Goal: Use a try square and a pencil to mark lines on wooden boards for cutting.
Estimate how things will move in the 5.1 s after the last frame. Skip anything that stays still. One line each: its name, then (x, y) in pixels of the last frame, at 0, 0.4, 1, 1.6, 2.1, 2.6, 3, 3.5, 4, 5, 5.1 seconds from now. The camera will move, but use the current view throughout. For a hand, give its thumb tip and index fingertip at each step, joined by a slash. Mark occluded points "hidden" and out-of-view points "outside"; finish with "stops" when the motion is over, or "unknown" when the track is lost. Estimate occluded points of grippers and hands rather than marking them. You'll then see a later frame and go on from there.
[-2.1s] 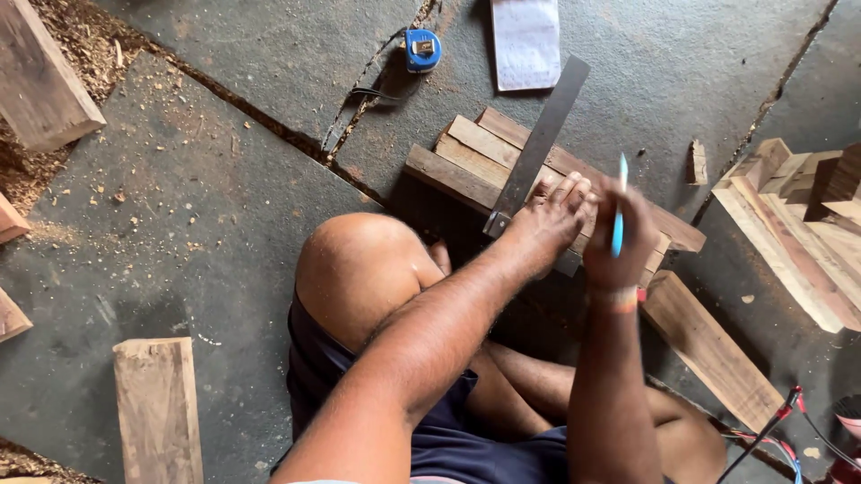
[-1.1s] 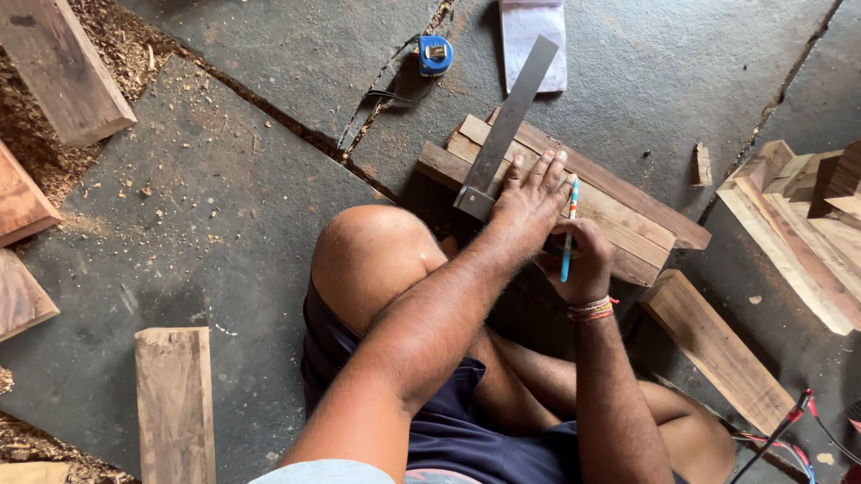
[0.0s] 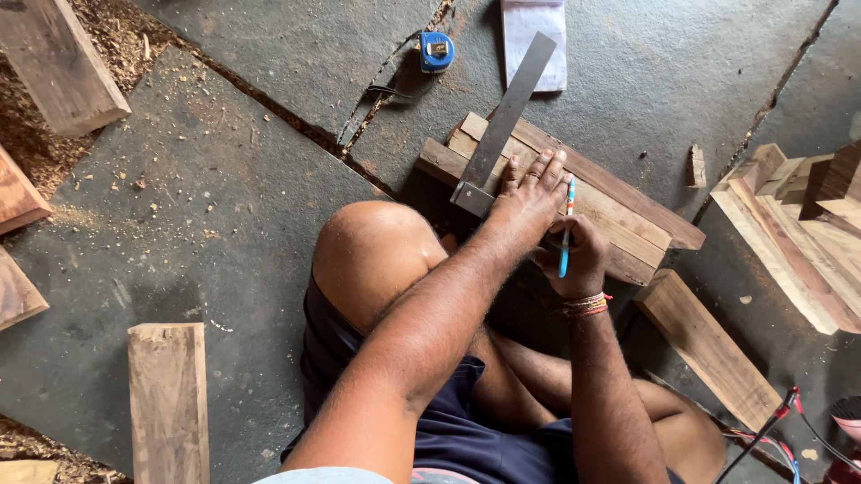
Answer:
metal try square: (495, 137) (494, 135) (502, 129) (494, 141) (490, 144) (613, 263) (606, 260) (571, 236) (571, 236) (586, 236) (585, 236)
blue and white pen: (566, 229) (564, 227) (502, 113) (506, 77) (626, 252) (582, 337) (581, 340) (544, 314) (610, 334) (592, 302) (589, 301)
left hand: (541, 218)/(569, 172) (540, 215)/(567, 172) (535, 212)/(550, 185) (534, 214)/(565, 174) (531, 229)/(562, 197) (624, 314)/(607, 291) (543, 341)/(598, 290) (523, 287)/(571, 266) (512, 271)/(564, 273) (510, 272)/(556, 262) (513, 273)/(558, 262)
right hand: (526, 245)/(554, 232) (524, 245)/(552, 230) (476, 130)/(486, 149) (492, 88)/(513, 105) (618, 244)/(615, 230) (584, 321)/(550, 308) (581, 315)/(566, 306) (540, 297)/(528, 294) (591, 330)/(598, 332) (568, 307)/(591, 292) (567, 307)/(588, 292)

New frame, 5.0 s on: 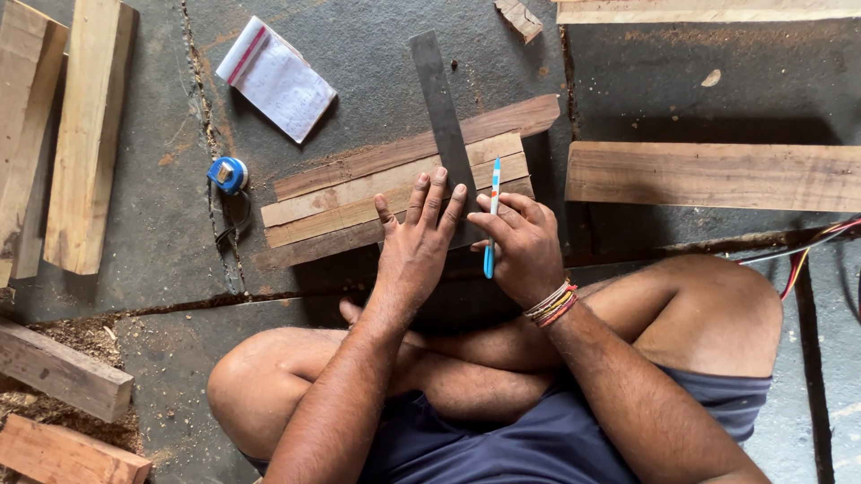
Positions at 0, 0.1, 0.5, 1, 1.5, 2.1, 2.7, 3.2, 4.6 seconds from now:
blue and white pen: (492, 216) (491, 218) (490, 223) (491, 224) (490, 227) (489, 229) (489, 229) (517, 187) (482, 213)
left hand: (432, 234)/(461, 189) (434, 234)/(460, 190) (437, 237)/(459, 192) (439, 240)/(462, 193) (439, 239)/(462, 193) (440, 241)/(461, 195) (438, 242)/(460, 197) (437, 246)/(461, 199) (423, 254)/(444, 203)
right hand: (477, 240)/(472, 216) (476, 241)/(471, 217) (474, 244)/(469, 220) (470, 247)/(470, 220) (469, 251)/(468, 224) (469, 251)/(468, 225) (467, 252)/(469, 225) (501, 182)/(506, 160) (457, 266)/(461, 211)

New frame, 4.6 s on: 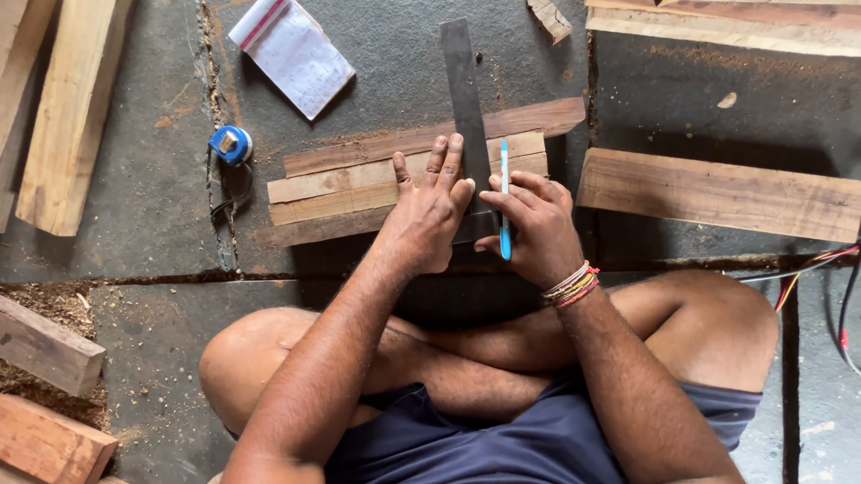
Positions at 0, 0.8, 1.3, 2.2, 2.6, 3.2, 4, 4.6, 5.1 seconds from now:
blue and white pen: (504, 199) (507, 199) (507, 199) (536, 231) (522, 211) (510, 210) (510, 210) (508, 209) (522, 151)
right hand: (474, 251)/(483, 195) (476, 247)/(485, 196) (476, 246)/(485, 196) (508, 225)/(521, 240) (506, 202)/(507, 198) (483, 239)/(492, 204) (481, 240)/(492, 203) (480, 242)/(491, 205) (505, 143)/(507, 119)

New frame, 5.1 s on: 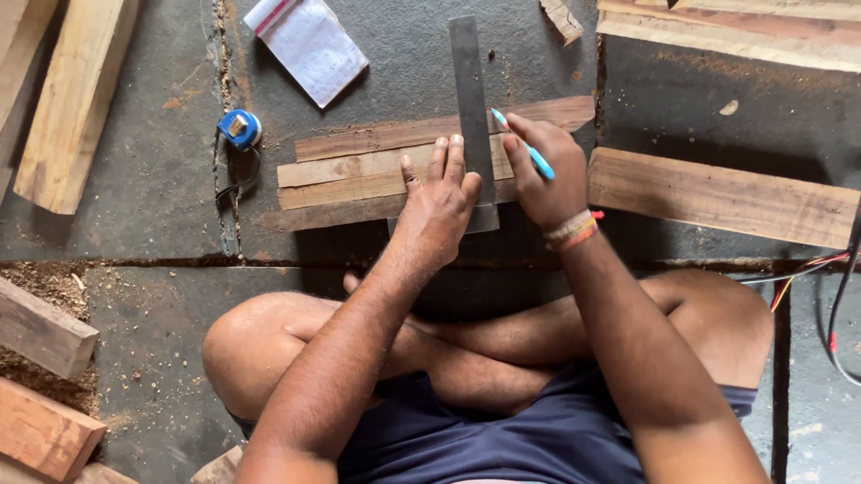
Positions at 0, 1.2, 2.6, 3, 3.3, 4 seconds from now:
metal try square: (475, 134) (476, 136) (717, 190) (719, 199) stops
blue and white pen: (523, 144) (598, 213) (779, 237) (627, 120) (589, 111) (578, 134)
long reddish-brown board: (444, 129) (444, 129) (444, 129) (444, 129) (443, 112) (451, 81)
left hand: (445, 222)/(466, 183) (445, 210)/(465, 182) (294, 201)/(288, 162) (269, 138)/(246, 127) (294, 123)/(296, 151) (283, 140)/(259, 130)
right hand: (508, 135)/(510, 113) (577, 208)/(581, 178) (747, 239)/(776, 220) (580, 129)/(619, 100) (550, 118)/(578, 91) (545, 134)/(580, 105)

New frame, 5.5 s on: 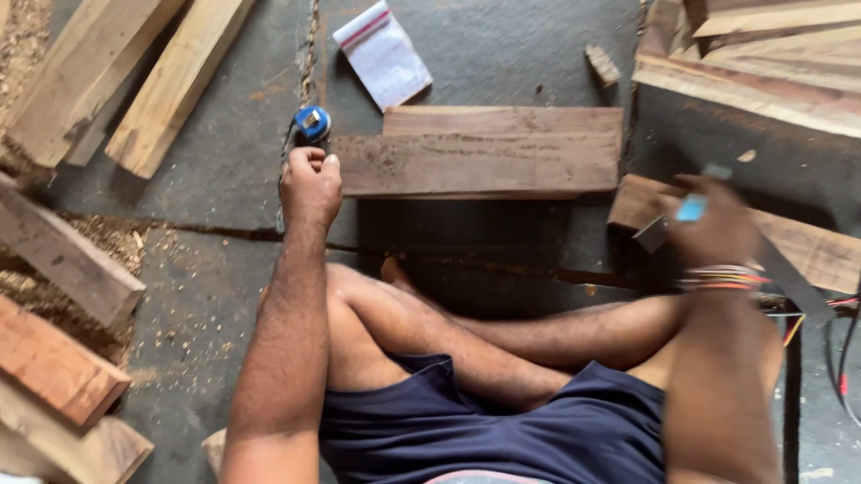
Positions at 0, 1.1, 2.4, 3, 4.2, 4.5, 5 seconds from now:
metal try square: (767, 255) (784, 200) (549, 196) (554, 199) (546, 194) stops
blue and white pen: (700, 196) (825, 272) (695, 194) (626, 172) (649, 203) (636, 197) (631, 191)
bunch of three wooden boards: (464, 165) (485, 174) stops
left hand: (333, 159)/(317, 157) (467, 188)/(464, 178) (523, 140)/(510, 112) (521, 141)/(509, 115) (530, 140)/(498, 121) stops
right hand: (659, 200)/(683, 181) (769, 271)/(831, 261) (707, 186)/(689, 173) (625, 157)/(611, 155) (654, 186)/(631, 187) (639, 182)/(618, 183) (628, 177)/(612, 174)

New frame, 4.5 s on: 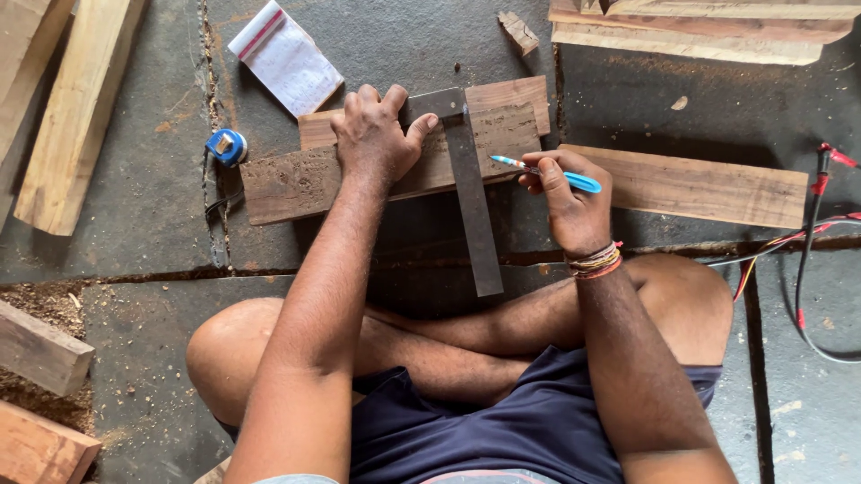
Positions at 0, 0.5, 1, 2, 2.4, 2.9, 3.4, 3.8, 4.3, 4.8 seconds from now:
metal try square: (467, 175) (467, 174) (467, 175) (341, 172) (380, 150) (367, 145) (373, 136) stops
blue and white pen: (545, 172) (538, 166) (533, 182) (501, 185) (468, 185) (479, 147) (482, 146) (482, 143) (486, 140) (385, 144)
left hand: (435, 119)/(400, 105) (435, 118)/(402, 101) (433, 118)/(400, 104) (417, 204)/(419, 209) (459, 195)/(470, 197) (452, 226)/(439, 197) (463, 194)/(448, 179) (463, 191)/(450, 175) (468, 194)/(450, 177) (455, 193)/(451, 184)
right hand: (543, 157)/(527, 158) (531, 153)/(519, 150) (520, 164)/(507, 176) (490, 189)/(492, 166) (470, 229)/(450, 204) (485, 195)/(474, 179) (483, 200)/(481, 174) (485, 198)/(481, 172) (486, 194)/(488, 168) (383, 127)/(381, 142)

